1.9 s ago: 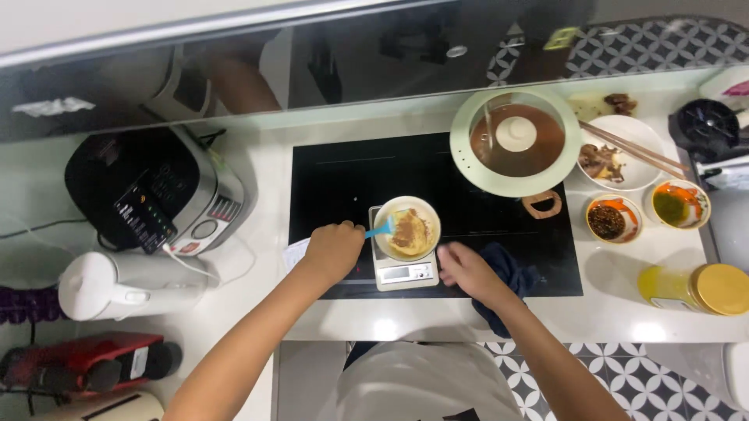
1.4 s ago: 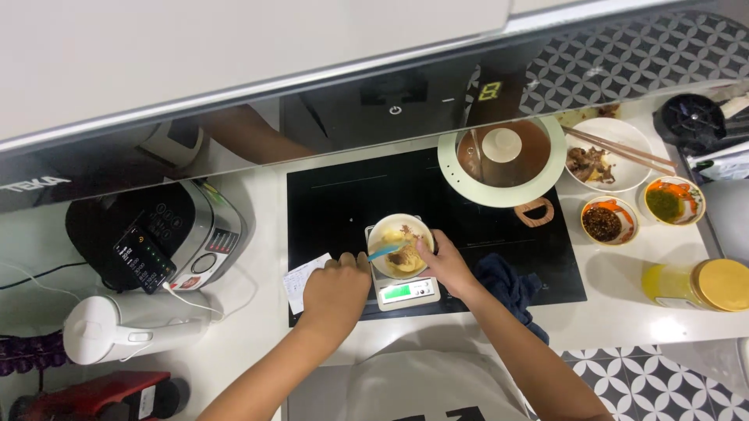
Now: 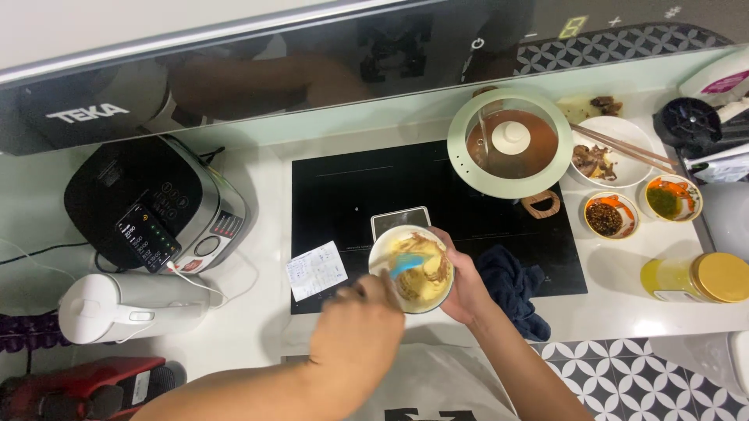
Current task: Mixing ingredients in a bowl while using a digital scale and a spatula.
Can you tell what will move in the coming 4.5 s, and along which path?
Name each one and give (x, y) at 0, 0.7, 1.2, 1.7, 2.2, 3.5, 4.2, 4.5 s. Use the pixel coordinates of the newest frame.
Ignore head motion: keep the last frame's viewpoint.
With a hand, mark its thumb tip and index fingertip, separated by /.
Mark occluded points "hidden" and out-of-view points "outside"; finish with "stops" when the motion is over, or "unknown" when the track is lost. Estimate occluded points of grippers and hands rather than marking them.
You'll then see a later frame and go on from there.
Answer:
white mixing bowl with creamy batter: (412, 268) (423, 250) (420, 249) (421, 261) (419, 265) (424, 252) (424, 253) (436, 260)
blue spatula: (393, 271) (384, 256) (412, 262) (390, 250) (385, 300) (390, 253) (416, 272) (397, 275)
left hand: (370, 319)/(374, 283) (368, 311)/(366, 289) (385, 315)/(383, 287) (375, 281)/(377, 246) (372, 307)/(386, 311) (374, 314)/(376, 279) (390, 324)/(391, 285) (374, 305)/(377, 274)
right hand: (451, 247)/(424, 229) (468, 230)/(426, 229) (466, 228)/(431, 219) (457, 235)/(429, 220) (462, 236)/(433, 224) (472, 227)/(427, 226) (471, 225)/(427, 227) (478, 223)/(432, 236)

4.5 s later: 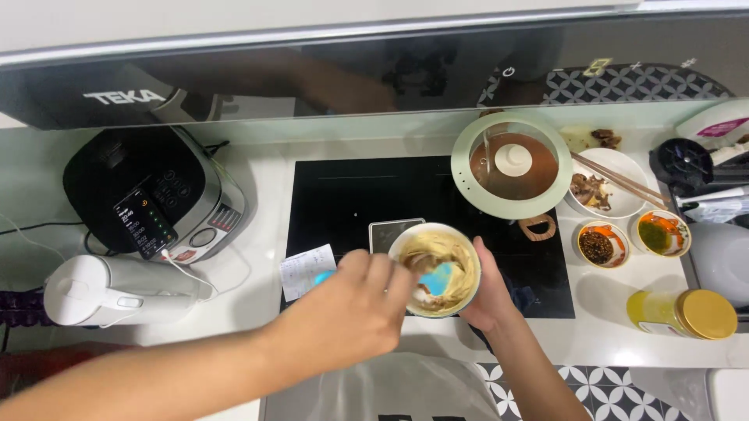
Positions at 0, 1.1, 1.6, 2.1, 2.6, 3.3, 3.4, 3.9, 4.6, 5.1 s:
white mixing bowl with creamy batter: (434, 270) (437, 256) (423, 259) (440, 259) (426, 259) (383, 274) (375, 277) (403, 263) (417, 264) (426, 254)
blue spatula: (398, 280) (370, 263) (379, 267) (413, 296) (411, 276) (341, 306) (322, 276) (361, 297) (377, 317) (372, 252)
left hand: (373, 307)/(379, 277) (363, 277)/(374, 275) (363, 325)/(373, 296) (375, 327)/(378, 309) (380, 327)/(381, 300) (317, 334)/(323, 303) (313, 332)/(316, 311) (327, 337)/(347, 286) (373, 318)/(378, 326) (347, 281)/(363, 252)
right hand: (477, 238)/(431, 246) (478, 234)/(450, 220) (465, 245)/(445, 229) (485, 244)/(450, 231) (469, 237)/(441, 224) (418, 247)/(394, 240) (410, 250)/(387, 240) (440, 229)/(412, 223) (448, 239)/(431, 220) (475, 234)/(433, 236)

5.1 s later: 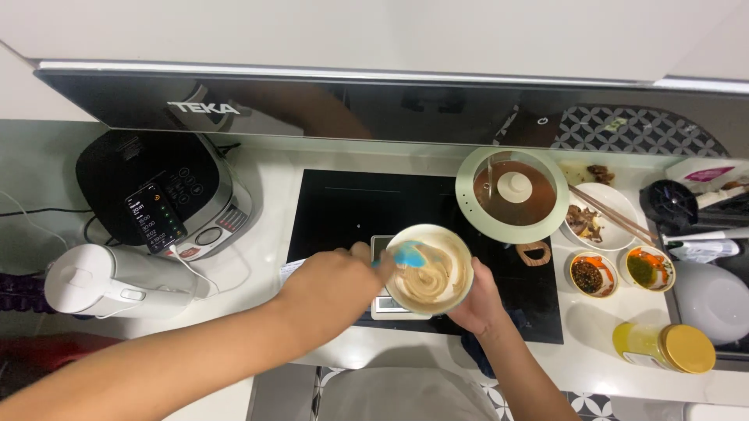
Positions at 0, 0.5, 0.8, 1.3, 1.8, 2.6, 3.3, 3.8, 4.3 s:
white mixing bowl with creamy batter: (427, 269) (422, 277) (428, 278) (418, 280) (429, 272) (439, 269) (437, 283) (434, 281) (425, 266)
blue spatula: (380, 263) (371, 294) (382, 260) (406, 303) (393, 320) (397, 271) (384, 289) (383, 279) (404, 298)
left hand: (355, 289)/(372, 262) (355, 306)/(354, 305) (362, 298)/(371, 280) (380, 331)/(380, 307) (381, 347)/(378, 325) (380, 312)/(388, 280) (363, 300)/(362, 301) (380, 295)/(383, 281) (385, 337)/(383, 326)
right hand: (475, 253)/(434, 252) (459, 267)/(429, 247) (471, 262)/(437, 255) (463, 261)/(424, 259) (472, 254)/(430, 250) (484, 249)/(444, 245) (467, 275)/(442, 239) (476, 264)/(443, 258) (470, 257)/(434, 249)

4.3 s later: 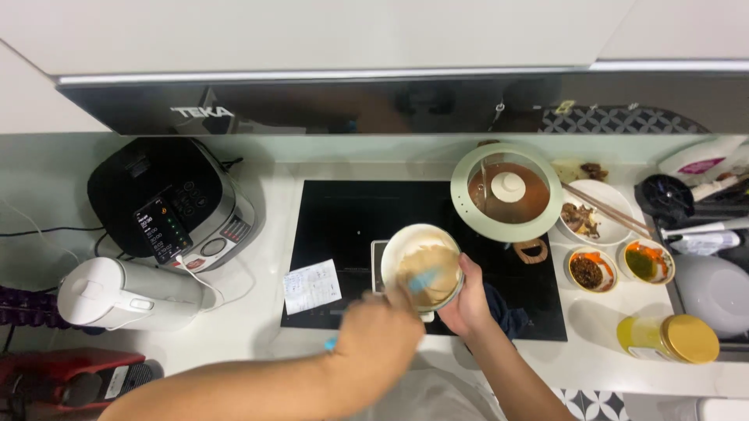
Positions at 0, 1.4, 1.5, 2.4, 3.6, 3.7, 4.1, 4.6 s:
white mixing bowl with creamy batter: (423, 267) (432, 271) (427, 270) (431, 272) (439, 278) (430, 279) (419, 279) (410, 283)
blue spatula: (400, 295) (403, 306) (389, 264) (397, 274) (386, 277) (393, 277) (411, 313) (397, 290)
left hand: (383, 332)/(381, 322) (383, 323)/(382, 306) (383, 321)/(384, 297) (385, 312)/(388, 291) (354, 305)/(374, 275) (364, 318)/(374, 300) (380, 335)/(387, 317) (380, 328)/(385, 310)
right hand: (466, 256)/(430, 249) (477, 254)/(436, 249) (471, 255)/(433, 251) (475, 253)/(437, 249) (478, 263)/(445, 260) (466, 270)/(441, 254) (441, 272)/(428, 251) (437, 268)/(419, 257)

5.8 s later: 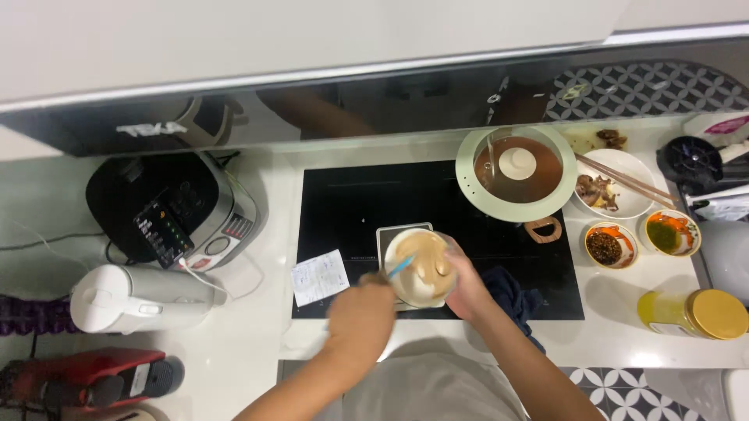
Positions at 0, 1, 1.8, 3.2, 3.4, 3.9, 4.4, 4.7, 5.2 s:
white mixing bowl with creamy batter: (420, 268) (406, 254) stops
blue spatula: (391, 275) (381, 274) (408, 273) (405, 289) (398, 269) (386, 245) (394, 280) (400, 281) (384, 251)
left hand: (382, 302)/(382, 286) (370, 288)/(371, 290) (386, 288)/(390, 283) (406, 282)/(419, 287) (402, 279)/(411, 283) (368, 263)/(371, 250) (389, 290)/(390, 293) (393, 315)/(390, 301) (382, 285)/(378, 285)
right hand: (447, 246)/(432, 232) (428, 255)/(426, 231) stops

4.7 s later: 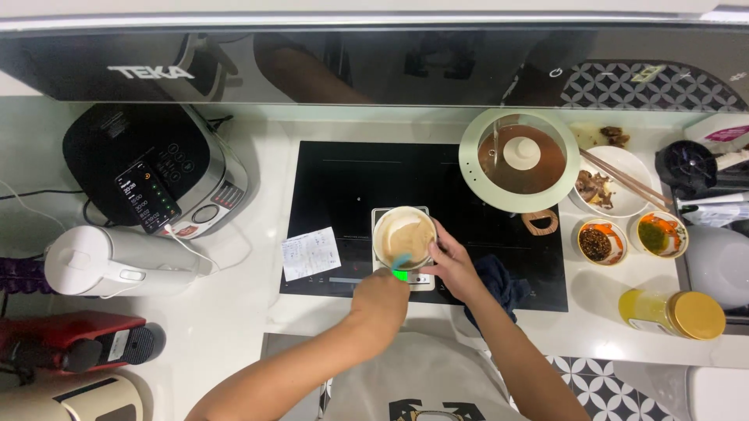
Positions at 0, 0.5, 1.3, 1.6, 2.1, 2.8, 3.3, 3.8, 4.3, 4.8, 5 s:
blue spatula: (396, 267) (382, 236) (402, 270) (403, 264) (388, 263) (382, 214) (388, 276) (378, 238) (383, 257) (393, 263) (397, 251)
left hand: (385, 300)/(383, 286) (377, 270)/(373, 269) (388, 291)/(389, 289) (389, 287)/(388, 283) (382, 288)/(382, 282) (376, 229)/(378, 218) (384, 275)/(390, 272) (365, 264)/(368, 256) (374, 269)/(377, 268) (376, 279)/(381, 271) (380, 277)/(385, 271)

